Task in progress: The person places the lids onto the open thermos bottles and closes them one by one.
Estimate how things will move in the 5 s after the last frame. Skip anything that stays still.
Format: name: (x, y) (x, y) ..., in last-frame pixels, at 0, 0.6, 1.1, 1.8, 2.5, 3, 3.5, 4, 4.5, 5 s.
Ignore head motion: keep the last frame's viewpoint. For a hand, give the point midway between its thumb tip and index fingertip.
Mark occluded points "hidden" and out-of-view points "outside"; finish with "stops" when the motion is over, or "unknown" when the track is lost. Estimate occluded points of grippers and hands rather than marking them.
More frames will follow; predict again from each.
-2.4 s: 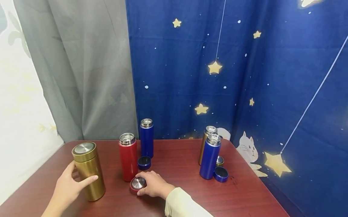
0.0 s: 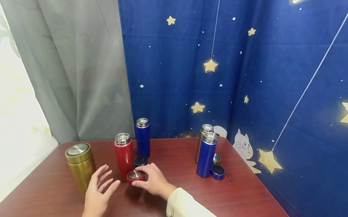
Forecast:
red thermos lid with steel top: (135, 177) (136, 171) (137, 169) (138, 162) (137, 160) (138, 156) (139, 153) (140, 151) (140, 149) (140, 146)
left hand: (108, 173) (113, 166) (114, 163) (118, 159) (120, 154) (120, 155) (122, 157) (122, 158) stops
right hand: (130, 177) (130, 172) (132, 170) (133, 163) (133, 161) (134, 156) (136, 154) (137, 152) (137, 150) (136, 146)

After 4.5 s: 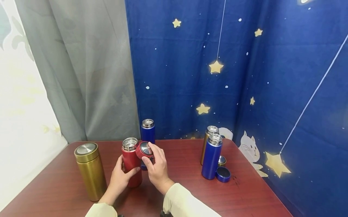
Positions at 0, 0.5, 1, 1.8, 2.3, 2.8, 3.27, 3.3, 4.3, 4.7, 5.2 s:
red thermos lid with steel top: (145, 149) (145, 146) (138, 144) (134, 142) (132, 142) (130, 144) (130, 145) stops
red thermos bottle: (132, 163) (132, 164) (132, 166) (133, 169) stops
left hand: (128, 159) (129, 160) (130, 163) (132, 165) (131, 165) (131, 167) (131, 168) (130, 168) (131, 168) (131, 168) (129, 162)
right hand: (142, 150) (142, 146) (135, 144) (129, 142) (127, 142) (126, 143) (125, 145) (125, 145) (126, 147) stops

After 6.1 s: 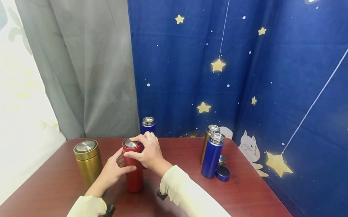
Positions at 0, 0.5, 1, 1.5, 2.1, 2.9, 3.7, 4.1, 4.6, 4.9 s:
right hand: (124, 147) (129, 142) (138, 140) (140, 141) (128, 147) (125, 147) (126, 149) (126, 150) (128, 145) (128, 147)

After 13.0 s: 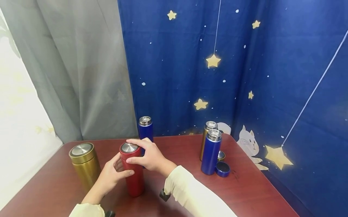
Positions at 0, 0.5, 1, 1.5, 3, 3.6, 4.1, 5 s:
red thermos lid with steel top: (129, 149) (130, 149) (129, 149) (130, 147) (128, 138) (126, 135) (124, 134) (121, 132)
red thermos bottle: (133, 173) (133, 173) (133, 173) (133, 171) (131, 160) (129, 157) (127, 155) (124, 153)
left hand: (127, 159) (128, 159) (127, 159) (127, 157) (124, 148) (123, 146) (121, 145) (119, 143)
right hand: (123, 152) (123, 151) (123, 150) (125, 146) (142, 157) (139, 162) (137, 168) (144, 171)

